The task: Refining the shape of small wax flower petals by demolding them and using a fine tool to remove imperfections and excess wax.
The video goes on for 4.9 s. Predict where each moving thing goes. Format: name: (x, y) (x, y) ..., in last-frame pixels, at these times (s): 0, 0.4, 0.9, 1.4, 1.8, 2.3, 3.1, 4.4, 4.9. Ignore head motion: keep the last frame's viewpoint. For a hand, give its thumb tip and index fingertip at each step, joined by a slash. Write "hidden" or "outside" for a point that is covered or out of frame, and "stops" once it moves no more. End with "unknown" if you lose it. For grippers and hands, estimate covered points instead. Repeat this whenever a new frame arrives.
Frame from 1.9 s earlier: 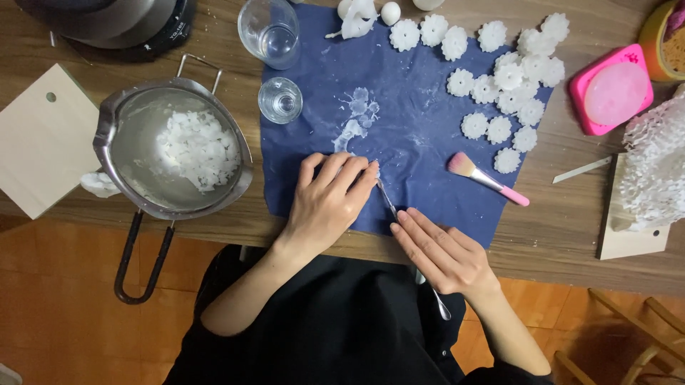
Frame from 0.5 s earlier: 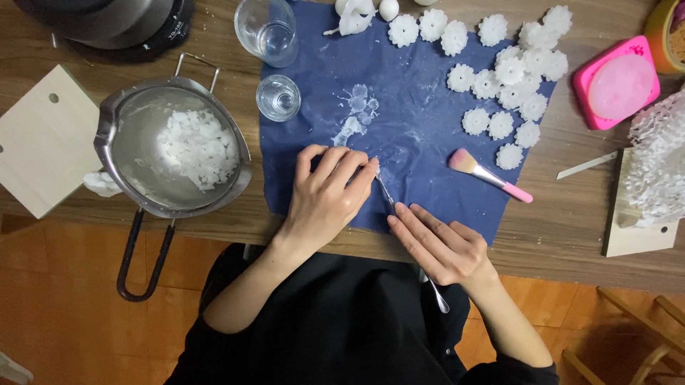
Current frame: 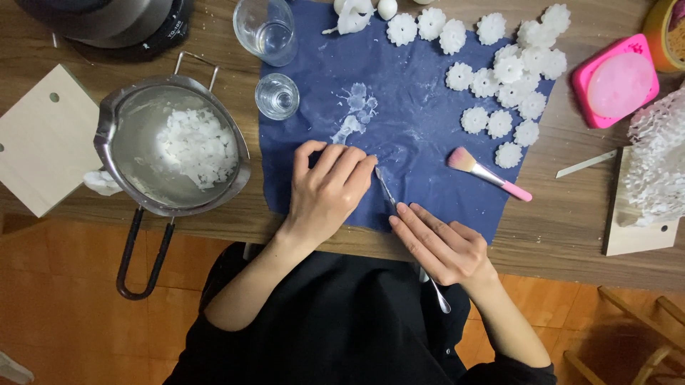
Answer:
thin metal sculpting tool: (411, 240) (412, 242) (405, 254) (413, 246) (386, 254) (382, 248) (373, 258) (346, 249) (352, 245)
left hand: (363, 161)/(369, 164) (317, 164)/(326, 167) (157, 154)/(149, 158) (158, 161)/(165, 167) (335, 187)/(338, 172) (343, 188)/(340, 154) (337, 194)/(332, 152) (325, 204)/(321, 156) (327, 205)/(321, 158)
right hand: (423, 237)/(393, 221) (428, 238)/(395, 224) (400, 232)/(388, 229) (408, 229)/(396, 219) (382, 243)/(370, 232) (382, 244)/(366, 230) (373, 255)/(355, 242) (346, 250)/(331, 234) (353, 250)/(336, 231)

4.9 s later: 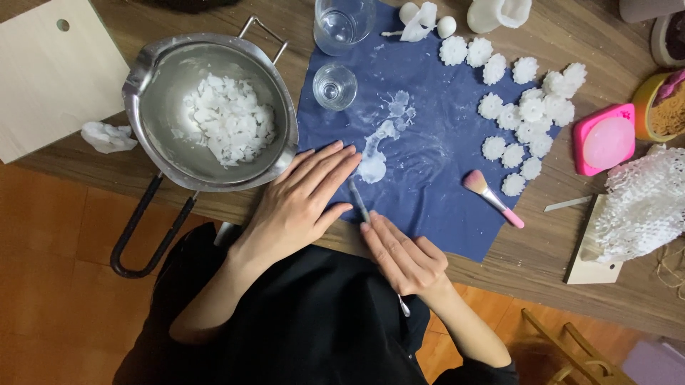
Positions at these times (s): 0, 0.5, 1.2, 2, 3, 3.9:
thin metal sculpting tool: (378, 246) (384, 242) (362, 203) (385, 251) (385, 246) (392, 239)
left hand: (353, 203)/(362, 156) (353, 202)/(363, 157) (341, 205)/(339, 140) (354, 203)/(363, 158) (352, 205)/(358, 165) (351, 206)/(357, 168)
right hand: (381, 251)/(361, 230) (388, 245)/(365, 225) (349, 192)/(349, 172) (380, 246)/(369, 229) (386, 244)/(370, 220) (393, 243)/(376, 217)

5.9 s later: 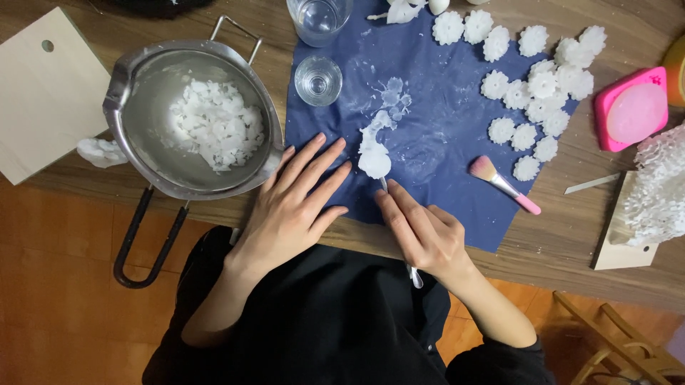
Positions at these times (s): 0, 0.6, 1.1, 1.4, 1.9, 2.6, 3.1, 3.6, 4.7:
thin metal sculpting tool: (395, 214) (403, 210) (407, 202) (410, 204) (454, 210) (601, 169) (548, 187) (551, 181) (563, 180)
thin irregular white wax piece: (374, 148) (374, 148) (374, 148) (378, 147) (405, 163) (494, 156) (479, 154) (481, 148) (516, 135)
left hand: (349, 205)/(351, 164) (349, 205)/(353, 166) (353, 196)/(355, 166) (363, 166)/(371, 143) (382, 179)/(411, 167) (469, 164)/(490, 142) (461, 153)/(472, 149) (447, 136)/(467, 133) (449, 210)/(452, 206)
right hand: (391, 210)/(380, 194) (397, 200)/(390, 191) (405, 196)/(397, 185) (407, 197)/(399, 186) (453, 213)/(444, 188) (647, 121)/(540, 137) (501, 152)/(506, 130) (508, 144)/(507, 145) (541, 142)/(542, 140)

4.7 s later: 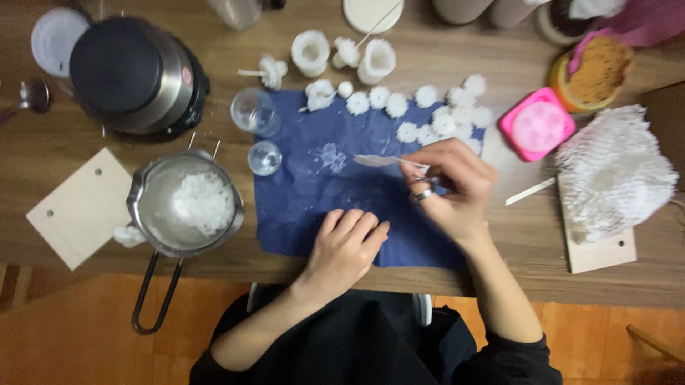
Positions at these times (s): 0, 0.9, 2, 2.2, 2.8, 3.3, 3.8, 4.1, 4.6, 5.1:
thin metal sculpting tool: (428, 185) (430, 191) (396, 203) (394, 202) (393, 204) (398, 212) (424, 222) (413, 209) (413, 199) (413, 197)
thin irregular white wax piece: (385, 161) (385, 164) (364, 174) (364, 172) (363, 173) (355, 184) (370, 179) (357, 170) (362, 185) (368, 165)
left hand: (382, 229)/(387, 227) (321, 218)/(324, 224) (319, 218)/(310, 205) (315, 213)/(310, 202) (300, 214)/(299, 218) (213, 195)/(211, 204) (354, 161)/(367, 139) (340, 158)/(351, 143) (353, 174)/(367, 172) (375, 192)/(359, 139)
right hand: (401, 162)/(404, 161) (404, 168)/(404, 169) (382, 178)/(382, 177) (382, 176)/(383, 175) (381, 179)/(380, 177) (375, 189)/(377, 187) (385, 200)/(382, 199) (385, 190)/(395, 155) (373, 193)/(379, 195) (377, 187)/(382, 186)

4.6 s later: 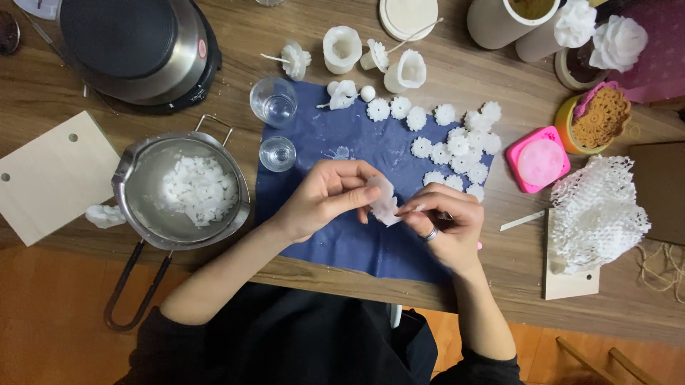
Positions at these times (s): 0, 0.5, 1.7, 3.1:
thin irregular white wax piece: (383, 201) (392, 181) (394, 194) hidden
left hand: (378, 190)/(391, 189) (399, 212)/(397, 158) (388, 195)/(404, 180) (163, 199)/(167, 186)
right hand: (398, 212)/(400, 214) (403, 208)/(405, 205) (395, 197)/(403, 187) (432, 200)/(424, 193)

